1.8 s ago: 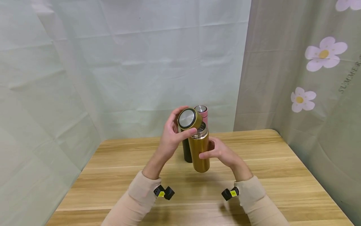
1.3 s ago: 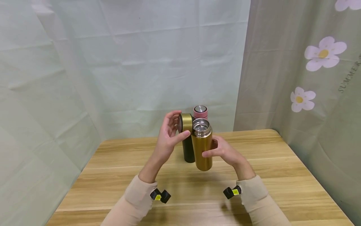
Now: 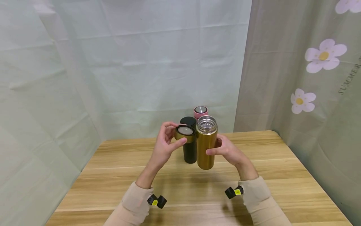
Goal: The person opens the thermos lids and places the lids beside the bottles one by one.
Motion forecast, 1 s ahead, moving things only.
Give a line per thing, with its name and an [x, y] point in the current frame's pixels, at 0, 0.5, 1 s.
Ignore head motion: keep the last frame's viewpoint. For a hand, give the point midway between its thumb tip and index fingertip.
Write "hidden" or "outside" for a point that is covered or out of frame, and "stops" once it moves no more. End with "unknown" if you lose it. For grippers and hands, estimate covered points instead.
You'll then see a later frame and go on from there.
left hand: [175, 133] [176, 134] [170, 138]

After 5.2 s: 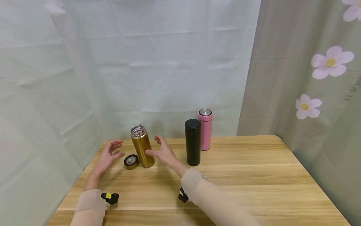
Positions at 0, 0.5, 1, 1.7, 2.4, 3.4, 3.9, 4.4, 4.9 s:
left hand: [116, 147] [112, 131] [130, 129] [159, 131] [176, 131] [179, 133] [184, 136] [187, 139] [189, 143]
right hand: [144, 143] [148, 143] [165, 137] [197, 132] [205, 132] [198, 137] [194, 137] [191, 133] [189, 131]

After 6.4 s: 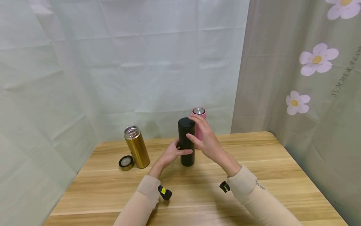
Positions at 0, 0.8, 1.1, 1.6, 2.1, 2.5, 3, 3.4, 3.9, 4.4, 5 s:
black thermos bottle: [187, 146] [189, 149] [192, 148] [194, 147] [193, 145] [194, 146] [194, 149] [193, 151] [192, 152] [193, 155] [191, 149]
black thermos lid: [187, 124] [188, 126] [191, 124] [194, 121] [193, 119] [192, 120] [192, 122] [192, 126] [192, 127] [193, 129] [190, 126]
left hand: [184, 144] [187, 147] [190, 145] [193, 144] [193, 142] [194, 143] [192, 143] [191, 145] [192, 148] [193, 152] [191, 146]
right hand: [181, 127] [185, 124] [188, 122] [188, 121] [186, 118] [185, 120] [185, 122] [184, 126] [183, 128] [185, 131] [183, 127]

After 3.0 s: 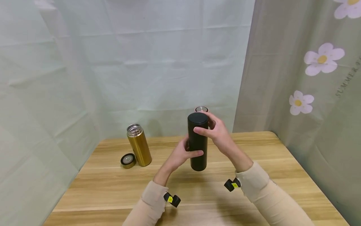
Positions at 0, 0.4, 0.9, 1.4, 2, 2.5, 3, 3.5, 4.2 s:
black thermos lid: [198, 121] [197, 126] [197, 127] [199, 128] [196, 125] stops
left hand: [195, 142] [194, 144] [194, 147] [195, 150] [194, 145] stops
right hand: [189, 121] [187, 125] [187, 126] [189, 130] [187, 126] stops

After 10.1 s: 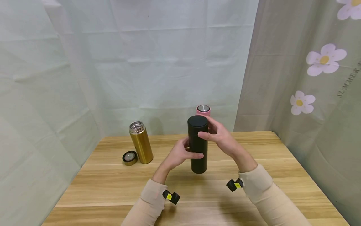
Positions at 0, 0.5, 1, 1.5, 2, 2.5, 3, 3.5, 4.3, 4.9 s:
black thermos lid: [198, 124] [198, 124] [198, 124] [198, 123] [198, 124] [200, 124] [199, 123] [199, 123] [203, 120] [206, 120]
right hand: [191, 124] [191, 123] [192, 122] [191, 122] [190, 122] [191, 123] [191, 121] [193, 121] [199, 120] [198, 120]

